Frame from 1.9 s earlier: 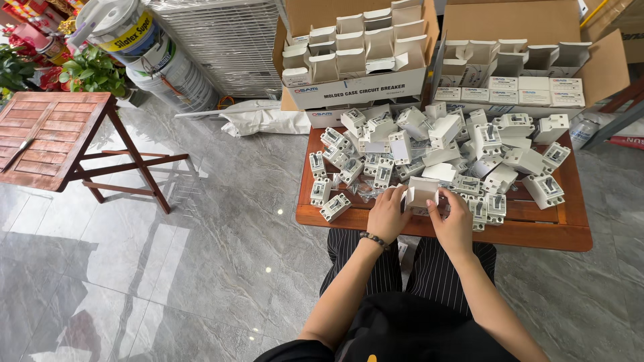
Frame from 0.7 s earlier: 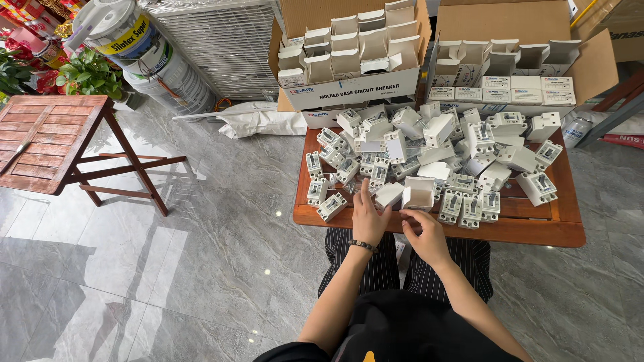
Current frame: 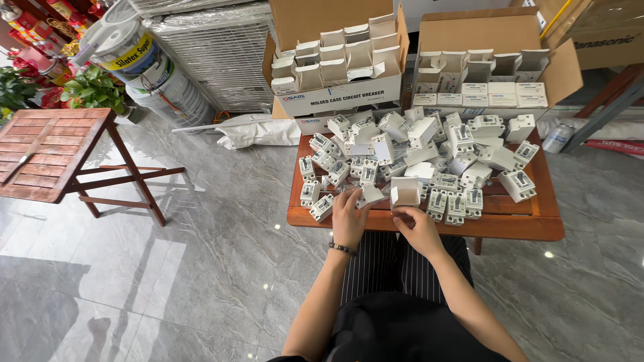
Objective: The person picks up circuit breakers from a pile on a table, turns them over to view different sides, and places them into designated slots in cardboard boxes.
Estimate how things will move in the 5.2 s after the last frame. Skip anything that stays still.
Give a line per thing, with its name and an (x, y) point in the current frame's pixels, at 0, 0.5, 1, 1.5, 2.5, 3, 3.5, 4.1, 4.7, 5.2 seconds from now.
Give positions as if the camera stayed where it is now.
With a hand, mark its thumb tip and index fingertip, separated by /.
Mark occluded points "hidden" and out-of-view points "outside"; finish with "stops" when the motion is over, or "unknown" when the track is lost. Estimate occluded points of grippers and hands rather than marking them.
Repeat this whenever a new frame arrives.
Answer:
white circuit breaker: (370, 195) (367, 187) (385, 182) (410, 198) (411, 207) (411, 212) (422, 203) (422, 203) (409, 198) (410, 200)
left hand: (370, 205)/(361, 190) (370, 203)/(367, 205) (388, 199)/(387, 203) (410, 218)/(396, 193) (413, 221)/(403, 189) (411, 226)/(409, 211) (406, 220)/(407, 190) (418, 225)/(408, 203) (395, 208)/(388, 181) (423, 216)/(393, 171)
right hand: (393, 216)/(392, 209) (397, 213)/(392, 208) (411, 196)/(389, 199) (426, 184)/(395, 192) (413, 220)/(419, 181) (407, 226)/(414, 193) (417, 216)/(437, 184) (420, 200)/(424, 182) (433, 199)/(429, 185) (431, 217)/(433, 197)

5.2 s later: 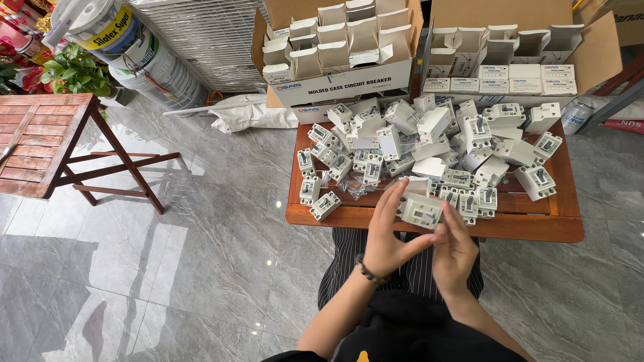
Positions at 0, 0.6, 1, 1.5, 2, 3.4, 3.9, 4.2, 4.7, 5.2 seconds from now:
white circuit breaker: (421, 211) (424, 212) (426, 211) (422, 215) (431, 209) (423, 215) (423, 216) (424, 220) (424, 222) (427, 225)
left hand: (436, 234)/(403, 181) (406, 216)/(411, 186) (412, 220)/(409, 189) (425, 219)/(402, 199) (414, 219)/(410, 192) (419, 223)/(410, 211) (416, 221)/(410, 212) (420, 228)/(406, 202) (428, 240)/(422, 206) (415, 237)/(407, 188)
right hand: (444, 229)/(447, 206) (447, 226)/(450, 207) (445, 228)/(452, 203) (427, 231)/(439, 210) (458, 213)/(434, 216) (432, 226)/(433, 214) (415, 236)/(436, 217) (439, 226)/(437, 217) (456, 218)/(427, 224) (455, 212)/(420, 237)

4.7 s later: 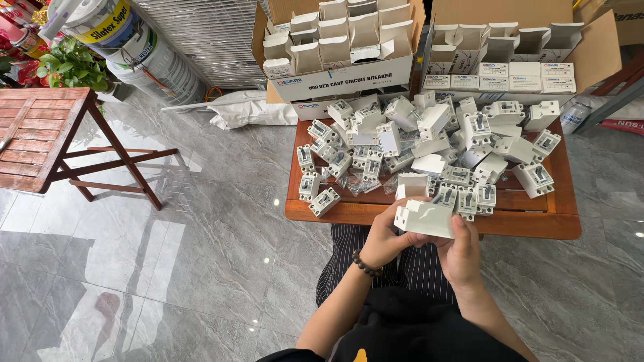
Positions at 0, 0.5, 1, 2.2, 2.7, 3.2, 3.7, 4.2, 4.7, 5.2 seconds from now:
small white cardboard box: (413, 186) (413, 186) (413, 186) (413, 186) (413, 186) (413, 186) (413, 186) (413, 186) (430, 194) (427, 187)
white circuit breaker: (426, 218) (429, 221) (420, 213) (433, 218) (422, 216) (424, 220) (422, 210) (410, 186) stops
left hand: (430, 236)/(424, 202) (417, 233)/(409, 184) (410, 222)/(407, 186) (414, 228)/(414, 201) (396, 211)/(402, 201) (399, 207)/(401, 219) (419, 225)/(409, 195) (409, 195)/(396, 177) (414, 198)/(405, 176) (409, 198)/(409, 175)
right hand: (457, 214)/(428, 221) (457, 208)/(421, 233) (440, 224)/(431, 251) (466, 214)/(454, 252) (442, 224)/(448, 206) (446, 211)/(445, 203) (445, 201)/(441, 199) (423, 195)/(427, 196) (415, 197)/(427, 182) (416, 199)/(428, 186)

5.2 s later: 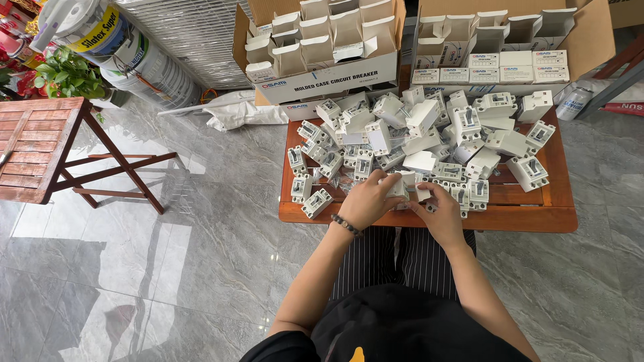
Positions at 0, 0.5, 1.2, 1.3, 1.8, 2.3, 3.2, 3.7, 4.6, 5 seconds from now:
small white cardboard box: (406, 197) (406, 195) (407, 193) (406, 193) (400, 184) stops
small clear bag of screws: hidden hidden hidden hidden hidden hidden hidden (373, 178) (406, 198) (407, 199)
left hand: (399, 200)/(398, 177) (404, 199)/(403, 176) (399, 200)/(402, 180) (399, 201)/(402, 183) (398, 199)/(404, 188) (378, 196)/(379, 178) (364, 195)/(365, 188) (375, 187)/(366, 177) (413, 204)/(411, 197) (405, 201)/(403, 198)
right hand: (406, 201)/(419, 186) (406, 200)/(417, 189) (405, 202)/(414, 192) (406, 203)/(415, 193) (408, 201)/(412, 190) (413, 202)/(423, 188) (413, 200)/(422, 192) (399, 203)/(409, 186) (414, 203)/(418, 192) (423, 198)/(425, 183)

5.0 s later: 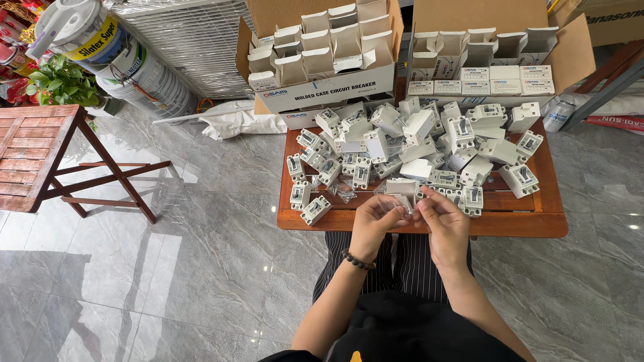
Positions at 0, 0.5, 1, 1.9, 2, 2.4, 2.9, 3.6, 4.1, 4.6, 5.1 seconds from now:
left hand: (404, 207)/(402, 203) (400, 203)/(405, 204) (398, 202)/(396, 199) (415, 227)/(415, 227) (396, 213)/(394, 209) (408, 215)/(407, 215) (401, 207)/(399, 208) (409, 225)/(415, 215) (398, 203)/(397, 199) (410, 211)/(411, 211) (383, 198)/(381, 191)
right hand: (421, 203)/(423, 189) (413, 206)/(415, 202) (411, 213)/(414, 196) (423, 213)/(428, 185) (423, 213)/(431, 184) (418, 215)/(429, 188) (408, 215)/(412, 207) (426, 207)/(419, 206) (411, 207)/(423, 197) (420, 205)/(425, 201) (415, 203)/(413, 201)

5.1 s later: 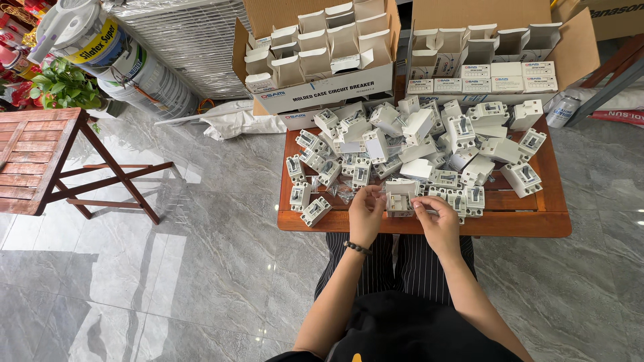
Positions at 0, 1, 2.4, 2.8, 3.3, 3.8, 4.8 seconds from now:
small white cardboard box: (399, 198) (402, 201) (398, 206) (443, 122) (450, 58) (450, 52) (446, 58)
left hand: (383, 197)/(380, 190) (390, 205)/(398, 197) (391, 213)/(397, 209) (373, 208)/(379, 202) stops
right hand: (415, 202)/(413, 200) (412, 206)/(410, 195) (403, 217)/(397, 199) (464, 132)/(452, 108) (452, 68)/(451, 46) (447, 64)/(447, 45) (433, 60)/(437, 40)

